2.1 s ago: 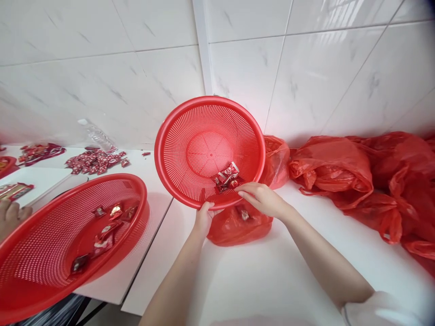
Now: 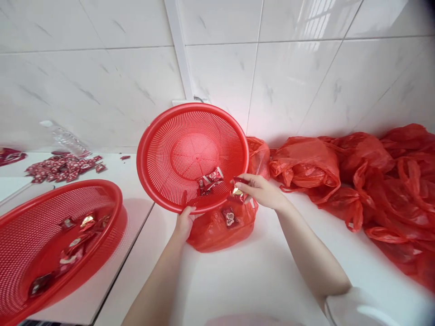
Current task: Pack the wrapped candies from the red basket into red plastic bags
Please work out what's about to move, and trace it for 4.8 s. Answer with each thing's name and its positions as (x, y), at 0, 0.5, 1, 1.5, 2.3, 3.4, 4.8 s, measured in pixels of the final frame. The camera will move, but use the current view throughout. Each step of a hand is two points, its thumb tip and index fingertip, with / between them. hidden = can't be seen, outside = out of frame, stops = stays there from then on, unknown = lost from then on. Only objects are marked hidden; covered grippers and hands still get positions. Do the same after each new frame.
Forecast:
red plastic colander basket: (193, 158) (189, 152) (206, 153) (195, 156) hidden hidden (186, 152)
gold and red wrapped candy: (239, 191) (217, 222) (217, 222) (217, 222) (217, 222) hidden hidden
dark red candy packet with gold print: hidden hidden (218, 182) (211, 183) (214, 201) (214, 228) (214, 228)
red and white candy packet: (214, 176) (212, 173) (228, 173) (221, 173) hidden hidden (220, 191)
left hand: (196, 206)/(198, 201) (197, 207)/(200, 201) (203, 211)/(206, 204) (198, 208)/(204, 202) unknown
right hand: (235, 186)/(231, 186) (224, 191)/(221, 192) (214, 216)/(211, 196) (224, 194)/(217, 187) (217, 214)/(209, 196) (215, 212)/(210, 197) (223, 191)/(217, 187)

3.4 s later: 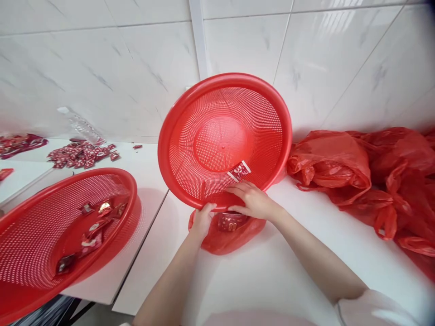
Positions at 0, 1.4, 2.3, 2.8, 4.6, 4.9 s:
red plastic colander basket: hidden (201, 142) (204, 141) (199, 140) outside (8, 287)
red plastic colander basket: (63, 239) (63, 239) (63, 239) (63, 239) hidden (181, 163)
red and white candy packet: hidden (238, 185) (243, 182) (234, 222) (238, 219) (238, 219)
right hand: (230, 207)/(224, 191) (241, 186)/(234, 181) (243, 176)/(242, 179) (235, 202)/(242, 210) (121, 246)/(137, 258) (115, 222)/(120, 244)

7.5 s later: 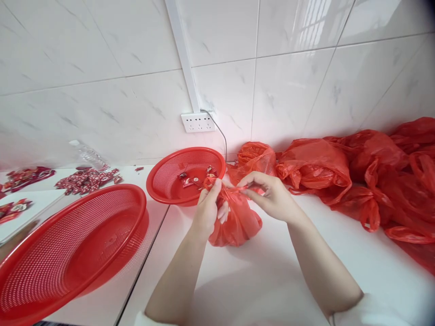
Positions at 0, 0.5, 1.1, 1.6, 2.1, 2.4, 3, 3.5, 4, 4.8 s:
red plastic bag: (233, 217) (223, 223) (229, 231) (235, 201) (248, 213) (242, 210) outside hidden hidden hidden
bundle of red plastic bags: (254, 163) (254, 163) (254, 163) (254, 163) (254, 163) (254, 163) (254, 163) (254, 163) (249, 174) (257, 178)
left hand: (221, 179)/(233, 188) (216, 181)/(229, 193) (207, 185)/(226, 185) (194, 176)/(207, 169) (216, 190)/(218, 187) (214, 189)/(216, 184) (209, 187)/(208, 183) (210, 194)/(210, 202) (207, 193)/(210, 198) (225, 196)/(223, 181)
right hand: (247, 190)/(241, 187) (247, 215)/(241, 216) (232, 206)/(223, 189) (283, 154)/(266, 173) (262, 176)/(264, 173) (250, 223)/(239, 207) outside (292, 151)/(288, 150) (249, 158)/(249, 157) (241, 187)/(241, 165)

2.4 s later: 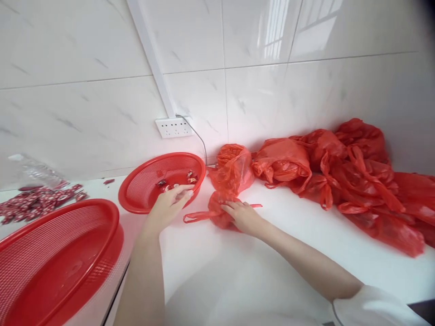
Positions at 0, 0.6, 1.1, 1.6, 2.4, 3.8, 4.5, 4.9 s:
red plastic bag: (223, 210) (413, 170) hidden hidden hidden hidden hidden hidden
bundle of red plastic bags: (232, 168) (232, 168) (232, 168) (228, 175) (233, 177) stops
left hand: (193, 192)/(196, 188) (188, 191)/(188, 187) (190, 197)/(190, 206) (186, 197)/(191, 202) (204, 197)/(202, 184) (200, 186)/(201, 183) (188, 185)/(191, 179) (189, 184)/(193, 178)
right hand: (232, 222)/(220, 208) (397, 160)/(400, 159) (262, 150)/(259, 150) (228, 161)/(227, 159) (218, 187)/(217, 166) (221, 187)/(220, 187) (238, 176)/(233, 172) (221, 201)/(227, 203)

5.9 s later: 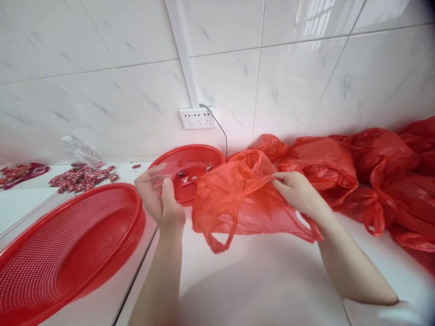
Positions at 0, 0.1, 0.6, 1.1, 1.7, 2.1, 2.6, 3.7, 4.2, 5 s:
red plastic colander basket: (185, 174) (185, 174) (185, 174) (185, 174) (185, 174) (185, 174) (185, 174) (188, 171) (203, 170) (197, 168)
red plastic bag: (245, 204) (248, 214) (254, 216) (249, 235) (232, 234) (236, 236) (235, 230) (235, 238) stops
left hand: (170, 181)/(169, 175) (195, 205)/(201, 196) (222, 228)/(225, 228) (221, 244)/(226, 238) (206, 245)/(211, 227) (224, 234)/(217, 232) (229, 242)/(229, 214) (202, 209)/(202, 207) (209, 219)/(211, 214) (207, 216)/(211, 208)
right hand: (274, 182)/(277, 190) (273, 189)/(285, 195) (270, 209)/(293, 213) (248, 240)/(235, 244) (259, 239)/(239, 227) (252, 230)/(244, 217) (243, 240)/(231, 216) (229, 238)/(222, 236) (216, 214)/(216, 195) (217, 222)/(218, 207)

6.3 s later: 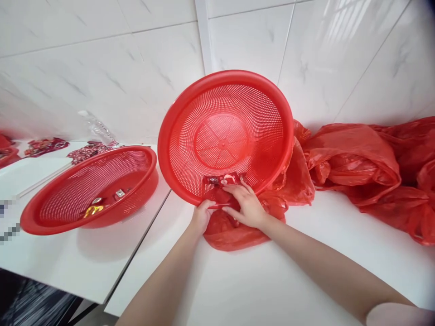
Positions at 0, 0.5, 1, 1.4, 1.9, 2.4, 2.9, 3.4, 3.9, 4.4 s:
red plastic colander basket: (225, 139) (215, 141) (213, 141) (212, 139) (222, 141) (209, 146) (209, 143) (214, 136) (204, 137) (186, 127)
small red candy with round emblem: hidden (243, 192) (245, 201) (243, 207) hidden hidden hidden hidden hidden hidden
red candy with round white label: hidden hidden hidden hidden hidden (232, 176) (245, 177) (265, 235) (265, 235) (270, 242)
pink and red wrapped candy: hidden hidden hidden hidden hidden hidden (227, 189) (233, 196) (244, 192) hidden
left hand: (214, 201)/(216, 192) (211, 198)/(213, 189) (209, 198)/(211, 188) (209, 197)/(211, 188) (215, 201)/(217, 192) (211, 197)/(216, 191) (210, 197)/(216, 192) (216, 200)/(221, 193) (211, 197)/(214, 190) (205, 194)/(208, 187)
right hand: (225, 207)/(223, 191) (233, 191)/(230, 185) (246, 179)/(242, 205) (239, 185)/(248, 203) (228, 198)/(229, 182) (232, 189)/(227, 185) (247, 173)/(245, 181) (238, 204)/(226, 191) (247, 184)/(249, 194) (263, 241)/(263, 230)

